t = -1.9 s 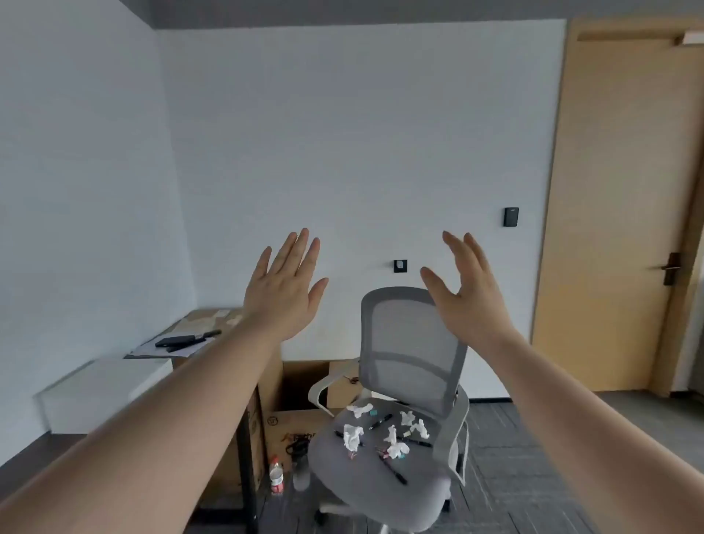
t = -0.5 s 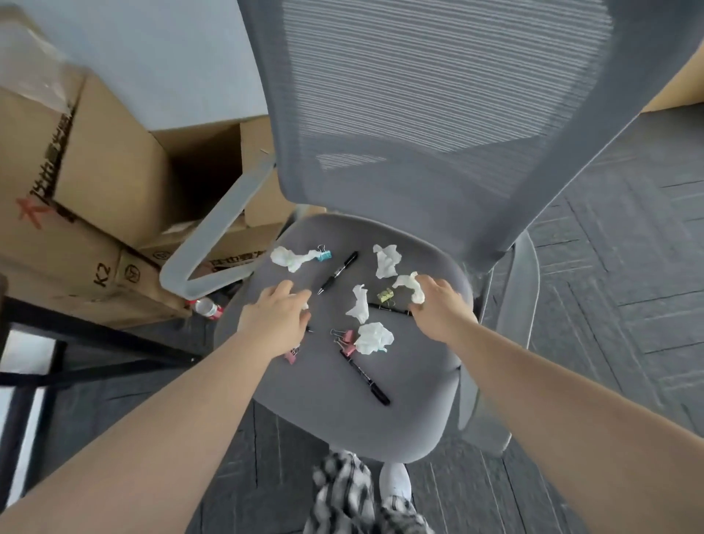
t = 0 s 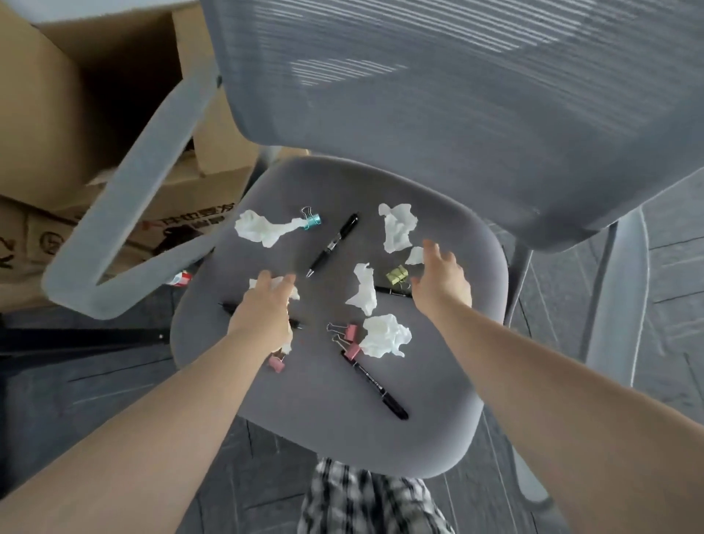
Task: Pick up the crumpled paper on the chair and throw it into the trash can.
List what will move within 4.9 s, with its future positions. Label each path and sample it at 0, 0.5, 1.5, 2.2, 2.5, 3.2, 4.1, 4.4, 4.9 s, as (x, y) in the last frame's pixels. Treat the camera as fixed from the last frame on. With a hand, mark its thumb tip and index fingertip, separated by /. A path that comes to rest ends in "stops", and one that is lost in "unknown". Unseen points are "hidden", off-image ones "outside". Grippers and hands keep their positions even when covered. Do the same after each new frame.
crumpled white paper bunch: (275, 291) (298, 293) (344, 280) (354, 298) (344, 289) (103, 397) hidden hidden hidden
crumpled white paper bunch: (416, 257) (398, 283) (398, 278) (389, 230) (396, 235) (216, 314) hidden hidden hidden
left hand: (278, 323)/(291, 281) (284, 254)/(278, 263) (358, 247)/(336, 258) (362, 281)/(353, 278) (351, 278)/(347, 271) outside unknown
right hand: (421, 278)/(428, 244) (408, 290)/(413, 286) (408, 288)/(406, 286) (395, 262)/(382, 233) (409, 261)/(402, 247) (302, 336)/(240, 383) unknown

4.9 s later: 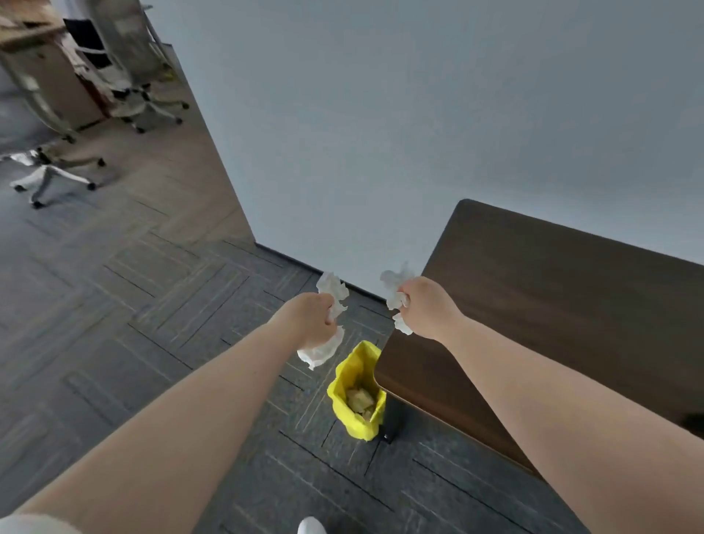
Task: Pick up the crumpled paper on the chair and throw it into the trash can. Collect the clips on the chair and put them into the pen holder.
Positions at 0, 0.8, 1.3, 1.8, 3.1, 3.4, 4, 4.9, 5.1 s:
crumpled white paper bunch: (327, 323) (322, 345) (346, 385) (360, 392) (363, 390) (363, 390) (363, 390) hidden hidden
crumpled white paper bunch: (397, 295) (359, 343) (369, 386) (381, 393) (366, 401) (366, 401) (366, 401) hidden hidden
left hand: (331, 313)/(323, 317) (317, 319)/(311, 317) (343, 359)/(339, 356) (360, 369)/(362, 364) (320, 275)/(351, 259) (356, 277)/(400, 251) outside unknown
right hand: (412, 300)/(403, 307) (347, 331)/(346, 333) (356, 370)/(354, 372) (363, 376)/(372, 375) (326, 288)/(352, 269) (367, 316)/(401, 278) outside unknown

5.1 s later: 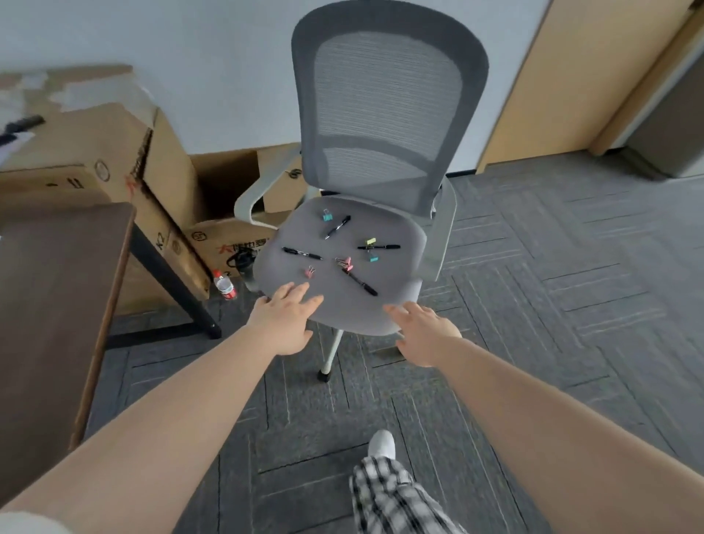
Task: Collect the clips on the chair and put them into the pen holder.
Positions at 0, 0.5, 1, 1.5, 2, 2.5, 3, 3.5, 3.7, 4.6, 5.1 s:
pink binder clips: (348, 264) (348, 264) (348, 264) (348, 264) (347, 264) (351, 271) hidden hidden hidden (307, 239) (266, 220)
teal and yellow binder clips: (373, 259) (373, 259) (373, 259) (371, 253) (370, 246) (370, 238) hidden hidden hidden (325, 223) (303, 205)
left hand: (311, 328)/(321, 290) (306, 268)/(311, 245) (312, 262)/(322, 251) (310, 274)/(320, 265) (335, 264)/(333, 264) (355, 266)/(350, 253) (345, 258)/(348, 253) (338, 252)/(338, 249) (333, 248)/(333, 243) (308, 236)/(307, 233) (270, 219)/(267, 216)
right hand: (406, 337)/(385, 305) (374, 261)/(360, 246) (377, 256)/(368, 246) (378, 267)/(370, 259) (376, 259)/(373, 257) (380, 236)/(370, 229) (364, 236)/(372, 241) (363, 231)/(364, 232) (353, 221)/(353, 224) (327, 215)/(328, 217) (304, 195)/(303, 197)

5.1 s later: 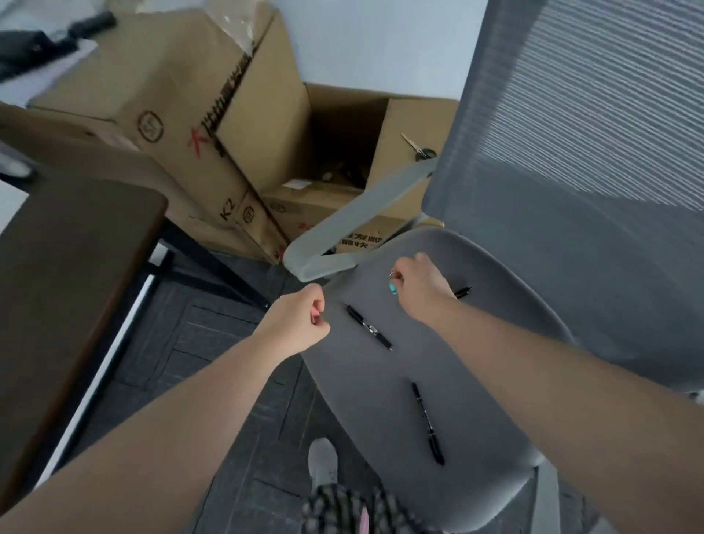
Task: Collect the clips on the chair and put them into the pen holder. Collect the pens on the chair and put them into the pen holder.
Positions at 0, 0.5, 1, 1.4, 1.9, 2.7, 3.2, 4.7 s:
pink binder clips: (315, 315) (16, 426) outside outside outside outside hidden hidden
teal and yellow binder clips: (393, 287) (148, 326) outside outside outside outside outside hidden
left hand: (320, 319)/(318, 311) (32, 427)/(15, 425) outside outside outside outside outside (256, 455)/(278, 380)
right hand: (400, 278)/(397, 277) (138, 315)/(142, 302) outside outside outside outside outside (353, 488)/(368, 421)

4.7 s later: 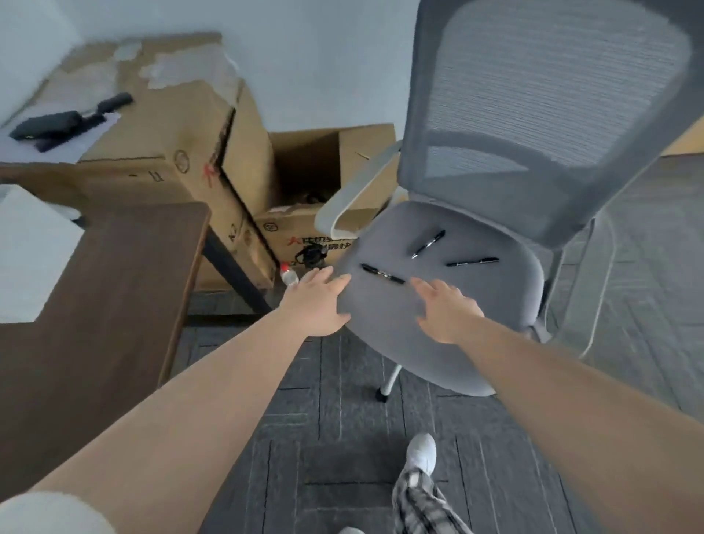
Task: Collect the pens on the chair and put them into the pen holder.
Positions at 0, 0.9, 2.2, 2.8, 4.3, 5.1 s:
black click pens: (383, 273) (398, 271) (435, 238) (410, 207) outside outside
black marker pens: hidden (443, 309) (471, 267) (452, 235) outside outside
left hand: (351, 312)/(348, 268) (385, 275)/(390, 268) (423, 249)/(420, 241) (408, 214)/(399, 216) outside outside
right hand: (420, 316)/(413, 278) (451, 307)/(453, 299) (467, 275)/(465, 266) (459, 248)/(454, 250) outside outside

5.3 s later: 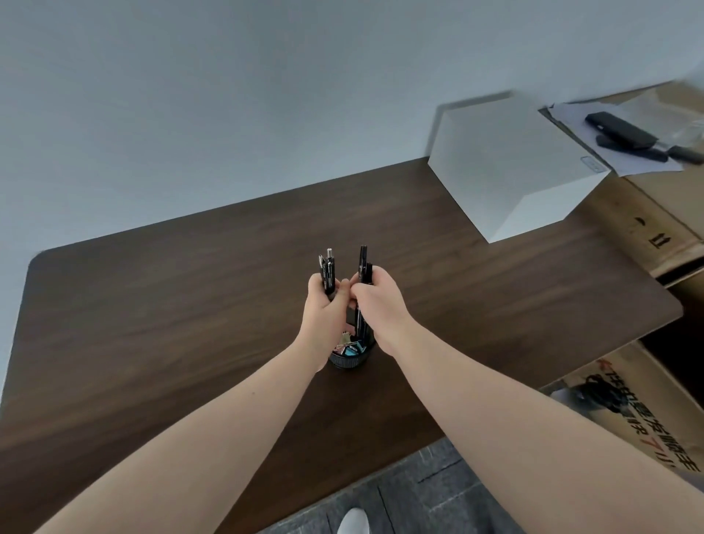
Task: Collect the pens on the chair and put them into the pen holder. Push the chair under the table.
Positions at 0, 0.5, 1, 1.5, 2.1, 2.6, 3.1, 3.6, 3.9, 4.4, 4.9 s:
black click pens: (329, 277) (339, 304) (352, 320) stops
black marker pens: (363, 291) (362, 309) (363, 317) (364, 326) stops
left hand: (344, 279)/(342, 286) (351, 297)/(343, 275) (384, 316)/(365, 258) outside unknown
right hand: (358, 293)/(352, 287) (361, 303)/(355, 280) (414, 325)/(424, 272) outside unknown

